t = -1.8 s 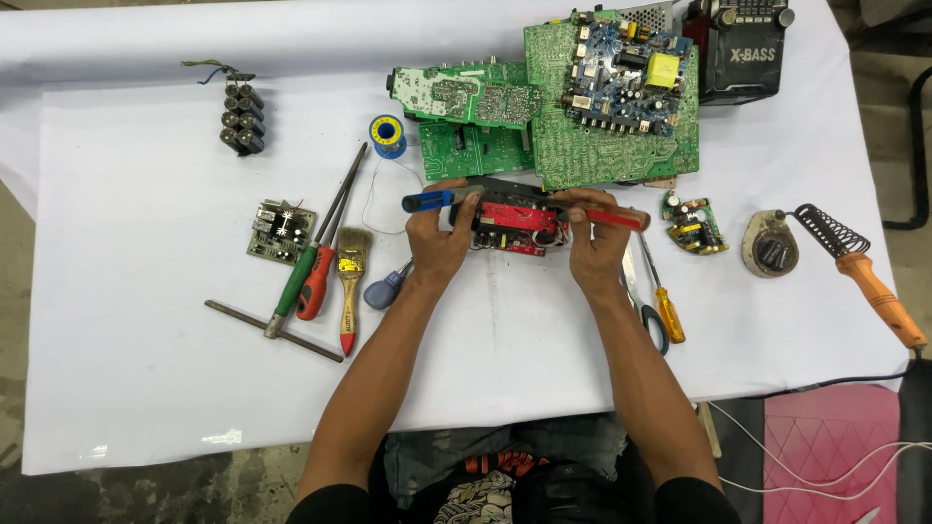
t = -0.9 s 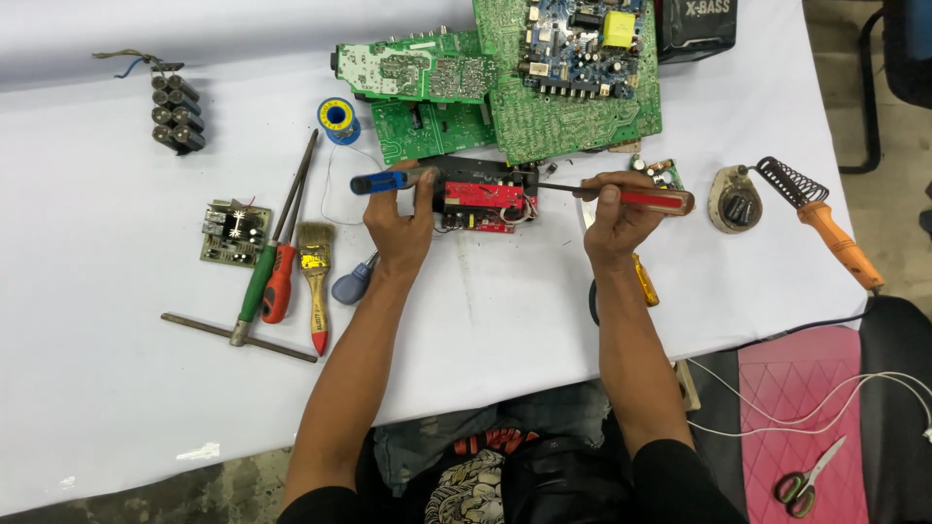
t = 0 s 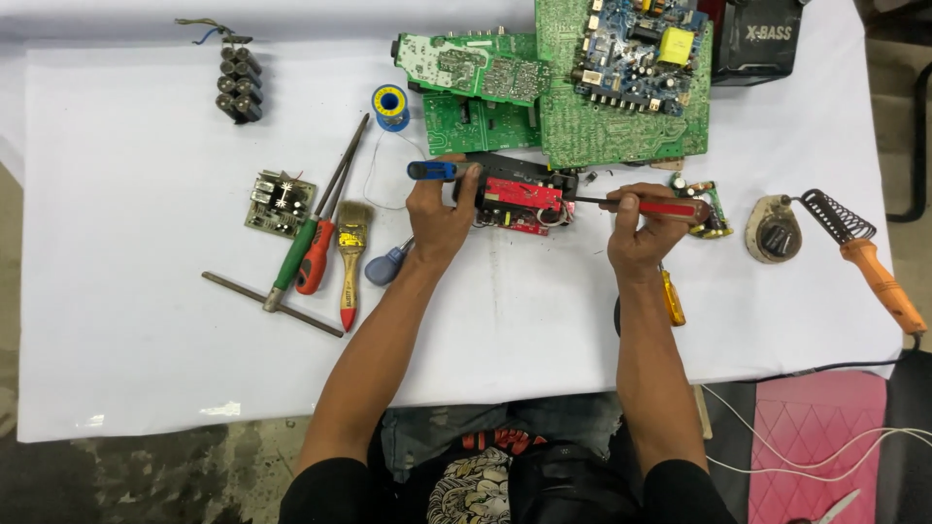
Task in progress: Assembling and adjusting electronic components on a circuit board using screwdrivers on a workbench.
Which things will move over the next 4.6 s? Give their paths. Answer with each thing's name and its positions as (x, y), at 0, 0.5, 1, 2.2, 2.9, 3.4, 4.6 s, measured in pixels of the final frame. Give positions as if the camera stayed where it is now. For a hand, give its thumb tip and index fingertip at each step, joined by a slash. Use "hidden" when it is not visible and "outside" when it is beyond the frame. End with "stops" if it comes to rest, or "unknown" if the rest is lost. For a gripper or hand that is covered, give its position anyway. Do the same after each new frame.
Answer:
red-handled screwdriver: (645, 205) (645, 207) (644, 206) (612, 196) stops
right hand: (627, 194)/(623, 190) (630, 192)/(627, 191) (626, 196)/(623, 182) (589, 184)/(591, 171) (604, 187)/(604, 171) (600, 186)/(599, 172) (598, 186)/(592, 171)

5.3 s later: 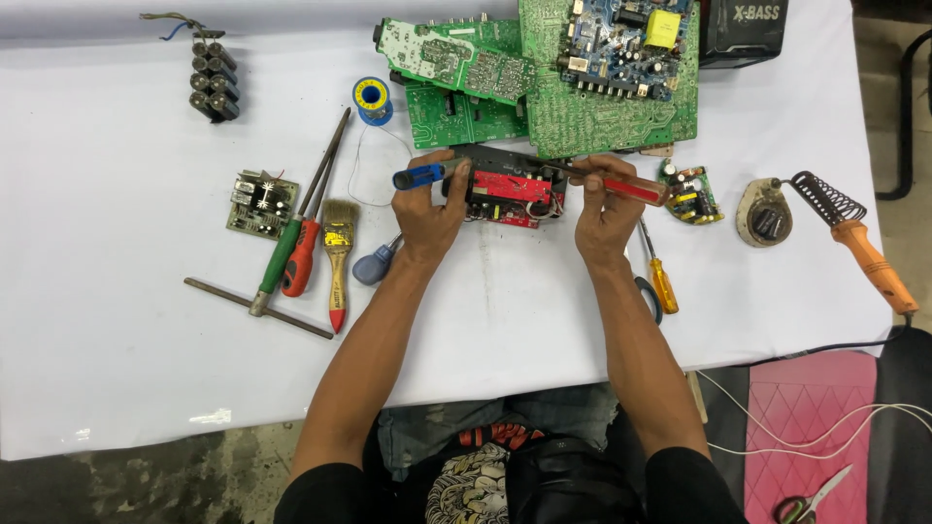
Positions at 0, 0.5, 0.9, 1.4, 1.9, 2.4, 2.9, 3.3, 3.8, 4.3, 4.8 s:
red-handled screwdriver: (612, 183) (596, 184) (593, 183) (592, 181) (597, 183) (596, 175) (597, 181) (605, 176) (612, 174) stops
right hand: (593, 175)/(594, 158) (571, 178)/(574, 160) (570, 175)/(571, 158) (570, 172)/(559, 167) (573, 177)/(567, 163) (575, 171)/(563, 164) (571, 175)/(565, 164) (585, 170)/(574, 164) (594, 167)/(583, 159) stops

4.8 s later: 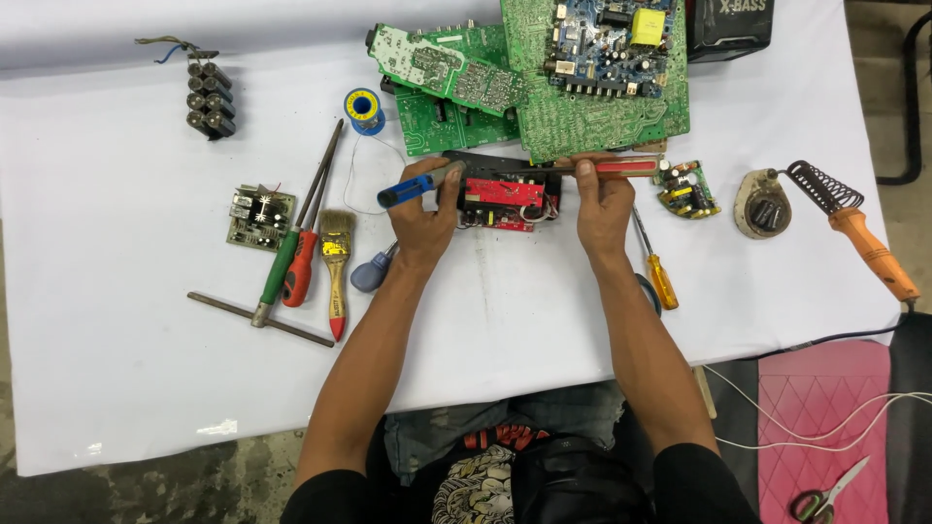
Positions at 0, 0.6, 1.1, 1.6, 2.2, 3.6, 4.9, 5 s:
red-handled screwdriver: (601, 167) (598, 171) (604, 185) (602, 187) (597, 181) (587, 182) stops
right hand: (582, 162)/(570, 162) (576, 165)/(566, 161) (583, 177)/(580, 166) (574, 178)/(571, 165) (572, 175)/(567, 163) (563, 176)/(561, 165) stops

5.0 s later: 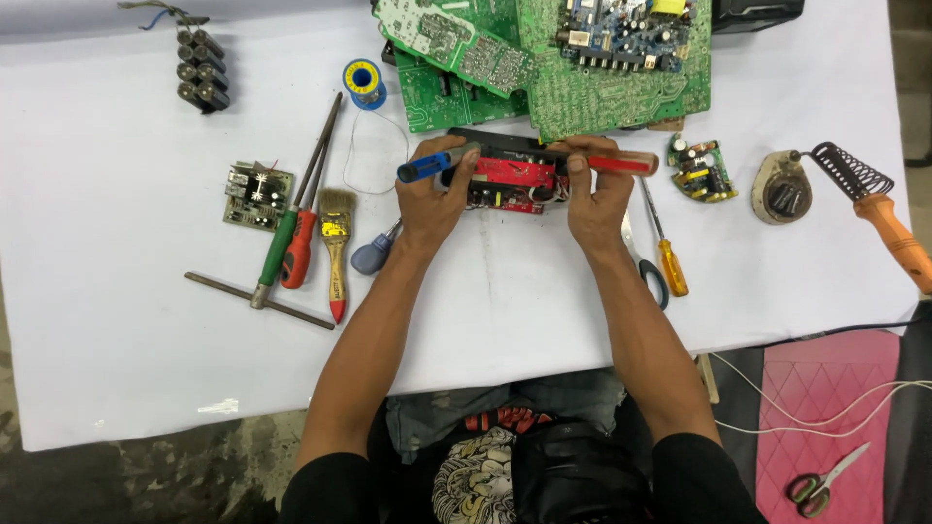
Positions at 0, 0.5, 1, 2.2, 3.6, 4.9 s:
blue desoldering pump: (430, 166) (428, 161) (436, 166) (451, 257) (468, 268) (470, 272)
red-handled screwdriver: (601, 162) (603, 164) (582, 265) (594, 250) (585, 267) (583, 281)
left hand: (474, 152)/(465, 145) (470, 156)/(462, 148) (470, 156)/(455, 146) (487, 225)/(476, 215) (494, 233)/(490, 221) (496, 233)/(490, 219)
right hand: (571, 153)/(567, 140) (574, 160)/(571, 147) (550, 266)/(562, 239) (566, 247)/(569, 228) (558, 253)/(558, 244) (558, 269)/(553, 258)

